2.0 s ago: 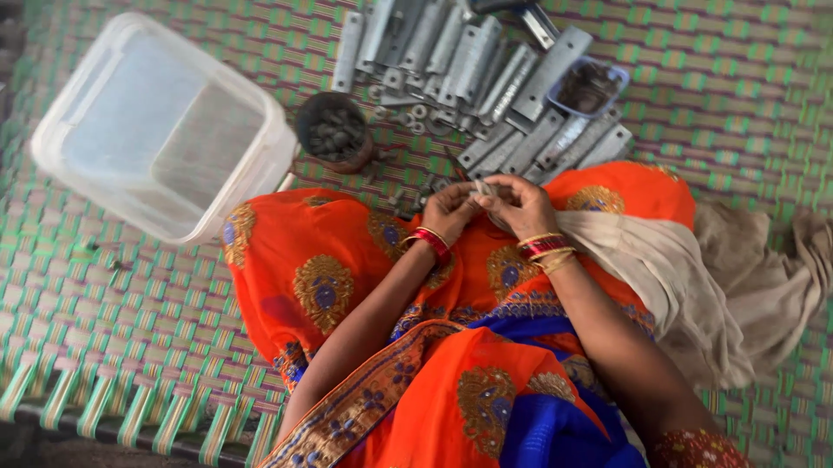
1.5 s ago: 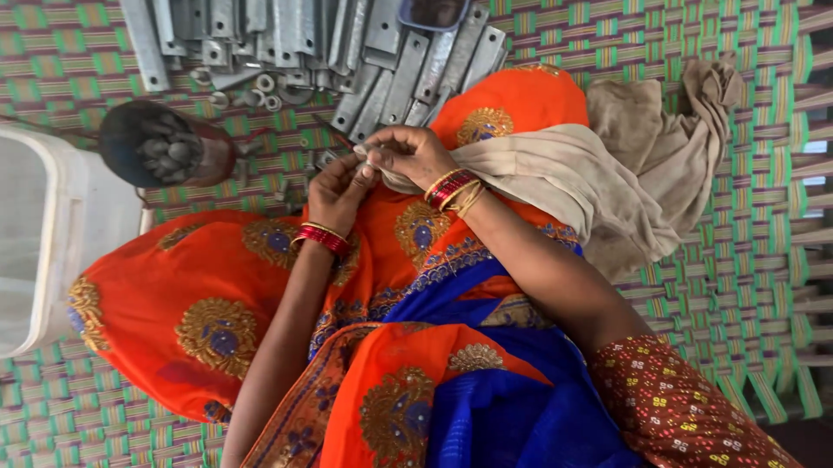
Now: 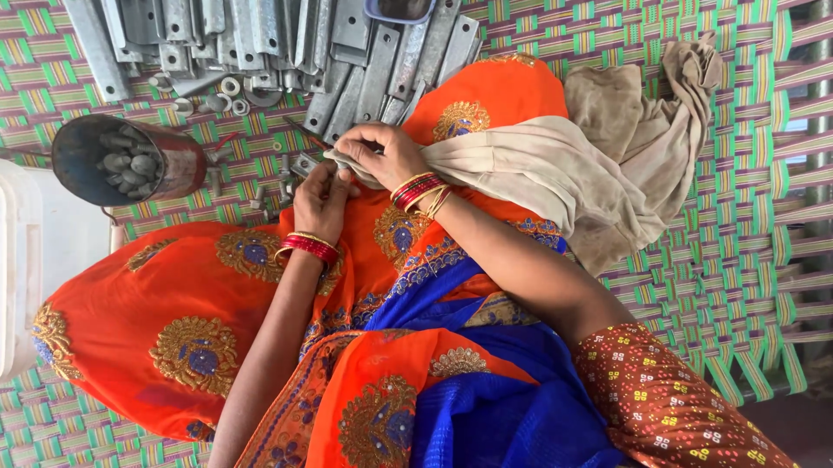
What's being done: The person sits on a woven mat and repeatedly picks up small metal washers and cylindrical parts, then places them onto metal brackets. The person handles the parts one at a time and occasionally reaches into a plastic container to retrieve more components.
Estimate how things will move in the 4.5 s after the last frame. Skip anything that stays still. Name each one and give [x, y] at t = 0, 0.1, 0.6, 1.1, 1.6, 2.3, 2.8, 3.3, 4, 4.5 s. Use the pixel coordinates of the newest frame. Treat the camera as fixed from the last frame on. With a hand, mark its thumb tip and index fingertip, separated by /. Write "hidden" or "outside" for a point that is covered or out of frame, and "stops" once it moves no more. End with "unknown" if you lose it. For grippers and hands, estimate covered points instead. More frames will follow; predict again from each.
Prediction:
beige cloth: [586, 169] [586, 167] [554, 170] [539, 162] [542, 167] [540, 166] [538, 166] [534, 166] [546, 173] [552, 171]
small metal bolt: [337, 161] [333, 161] [327, 162] [327, 151] [328, 155] [331, 144] [332, 150] [322, 153] stops
left hand: [346, 172]/[348, 171] [342, 169]/[345, 171] [345, 170]/[336, 163] [338, 162]/[328, 146] [335, 163]/[331, 153] [332, 156]/[328, 152] [321, 152]/[335, 163] [313, 150]/[334, 179] [315, 147]/[346, 170] [314, 148]/[339, 174]
right hand: [338, 144]/[339, 144] [337, 155]/[340, 149] [329, 159]/[326, 146] [332, 146]/[330, 139] [332, 158]/[333, 149] [328, 150]/[332, 147] [325, 157]/[326, 148] [324, 158]/[323, 151] stops

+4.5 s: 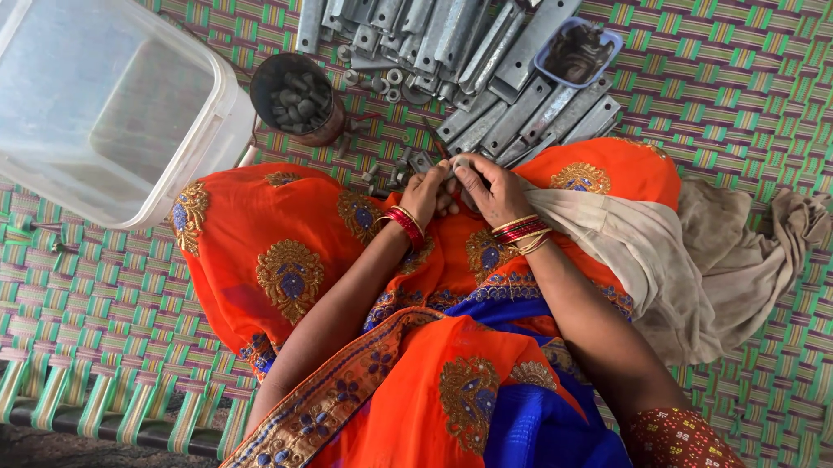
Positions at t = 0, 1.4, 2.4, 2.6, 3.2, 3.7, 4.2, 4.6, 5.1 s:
beige cloth: [670, 260] [664, 256] [653, 246] [651, 243] [685, 250] [679, 248] [680, 246] [674, 245] [672, 249]
small metal bolt: [453, 165] [461, 164] [462, 158] [452, 157] [453, 151] [437, 152] [447, 157] [458, 158] [460, 166]
left hand: [446, 158]/[454, 188] [457, 163]/[453, 170] [453, 160]/[457, 174] [437, 152]/[443, 181] [447, 153]/[450, 166] [432, 150]/[442, 173] [438, 151]/[447, 168] [453, 161]/[450, 169] [451, 165]/[451, 167]
right hand: [459, 169]/[454, 163] [464, 164]/[461, 155] [465, 162]/[461, 158] [459, 166]/[454, 161] [467, 160]/[465, 147] [469, 146]/[470, 140] [458, 162]/[449, 148] [466, 152]/[452, 146] [469, 152]/[462, 146]

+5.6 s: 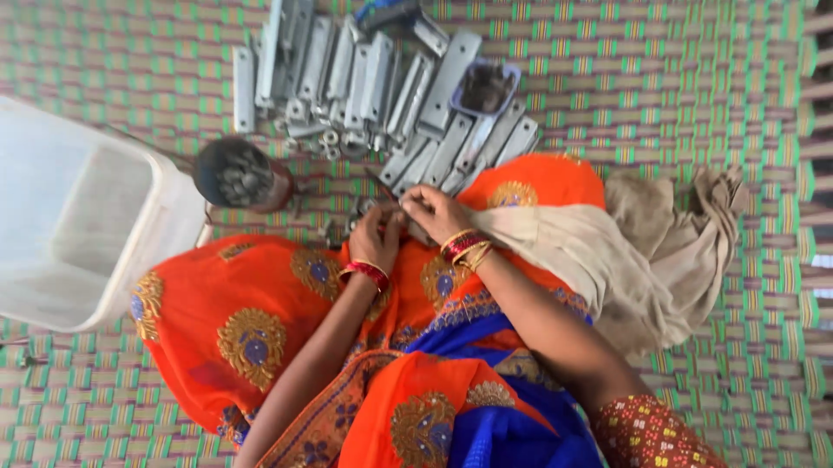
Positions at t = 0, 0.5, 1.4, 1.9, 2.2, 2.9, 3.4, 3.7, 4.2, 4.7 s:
beige cloth: [612, 254] [616, 267] [591, 275] [604, 291] [596, 281] [588, 279] [607, 279] [612, 276] [601, 276] [603, 271]
left hand: [397, 216]/[395, 209] [398, 216]/[401, 224] [407, 203]/[423, 226] [413, 224]/[412, 225] [394, 207]/[409, 233] [391, 207]/[409, 234] [413, 217]/[424, 226] [409, 213]/[418, 204] [400, 215]/[397, 195] [396, 217]/[401, 200]
right hand: [408, 205]/[406, 203] [409, 209]/[401, 200] [414, 203]/[404, 198] [411, 210]/[406, 202] [410, 210]/[400, 198] [423, 207]/[425, 194] [424, 194]/[406, 205] [423, 197]/[419, 196] [417, 198]/[413, 199] [414, 205]/[413, 199]

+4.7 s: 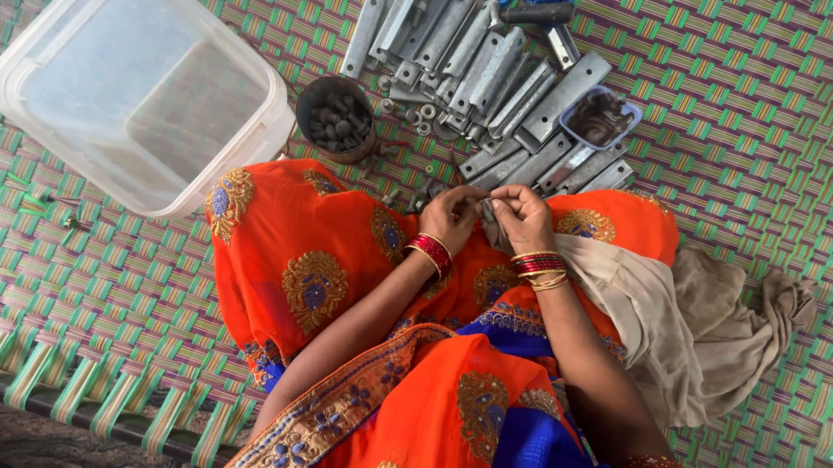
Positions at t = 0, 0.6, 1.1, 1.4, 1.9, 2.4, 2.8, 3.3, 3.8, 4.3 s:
small metal bolt: [484, 204] [484, 209] [470, 200] [474, 202] [479, 203] [485, 204] [485, 206] [478, 200] [418, 142] hidden
left hand: [473, 207]/[483, 192] [484, 212]/[490, 195] [469, 197]/[475, 210] [471, 191]/[465, 212] [474, 199]/[470, 205] [479, 202]/[477, 202] [479, 204]/[483, 200] [470, 200]/[480, 205] [419, 156]/[425, 160] [189, 87]/[192, 74]
right hand: [493, 201]/[492, 194] [496, 198]/[499, 194] [479, 203]/[479, 193] [476, 214]/[478, 200] [480, 204]/[478, 198] [505, 183]/[497, 189] [500, 195]/[488, 199] [477, 208]/[482, 197] [513, 187]/[498, 185] [501, 190]/[492, 191]

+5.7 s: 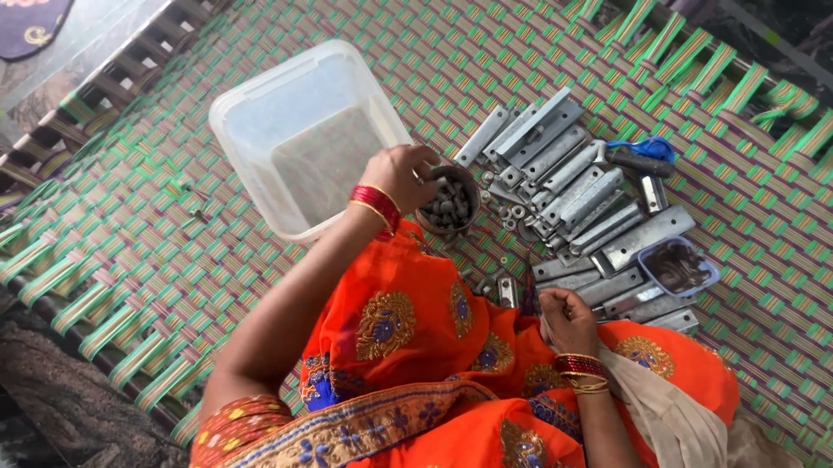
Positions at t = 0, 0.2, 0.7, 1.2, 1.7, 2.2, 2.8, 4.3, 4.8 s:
clear plastic container: [312, 140] [308, 137] [415, 15] outside outside stops
beige cloth: [664, 419] [676, 429] [697, 451] [702, 464] outside outside outside outside outside
small metal bolt: hidden hidden hidden hidden hidden hidden [566, 296] [561, 291] [552, 284]
left hand: [433, 185]/[432, 161] [418, 199]/[407, 139] [479, 108]/[487, 84] [819, 274]/outside [483, 267]/[484, 258] [506, 262]/[504, 254] [555, 280]/[569, 285] [565, 301]/[573, 282] [546, 282]/[546, 280]
right hand: [543, 294]/[538, 298] [544, 296]/[542, 294] [540, 296]/[536, 298] [532, 295]/[534, 295] [525, 306]/[528, 293] [552, 301]/[555, 294] [582, 304]/[586, 296] [576, 291]/[560, 304] [564, 294]/[563, 286]

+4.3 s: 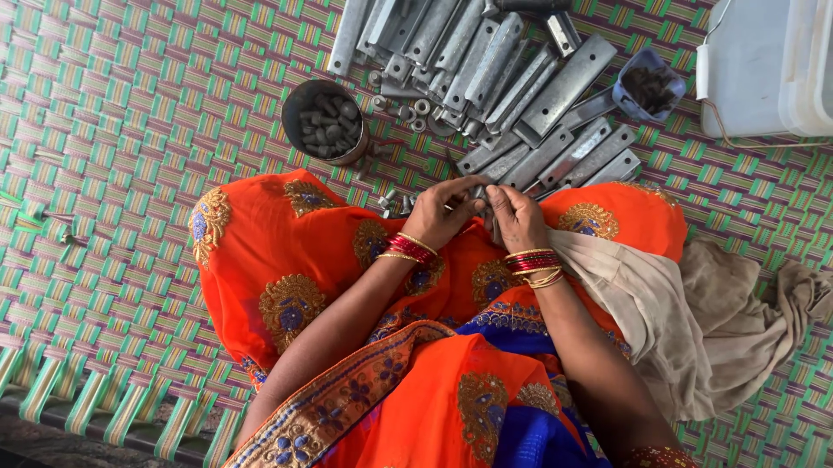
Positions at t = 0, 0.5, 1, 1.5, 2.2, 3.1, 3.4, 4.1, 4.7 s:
left hand: [483, 205]/[486, 180] [464, 188]/[467, 184] [477, 198]/[477, 212] [478, 202]/[477, 192] [474, 191]/[480, 188] [465, 183]/[473, 192] [468, 186]/[472, 193] [477, 206]/[472, 181] [470, 203]/[463, 173]
right hand: [492, 189]/[483, 207] [478, 198]/[476, 189] [481, 203]/[481, 196] [483, 196]/[478, 192] [479, 195]/[489, 199] [486, 193]/[486, 187] [484, 193]/[486, 190] [483, 190]/[484, 192] [475, 202]/[473, 197]

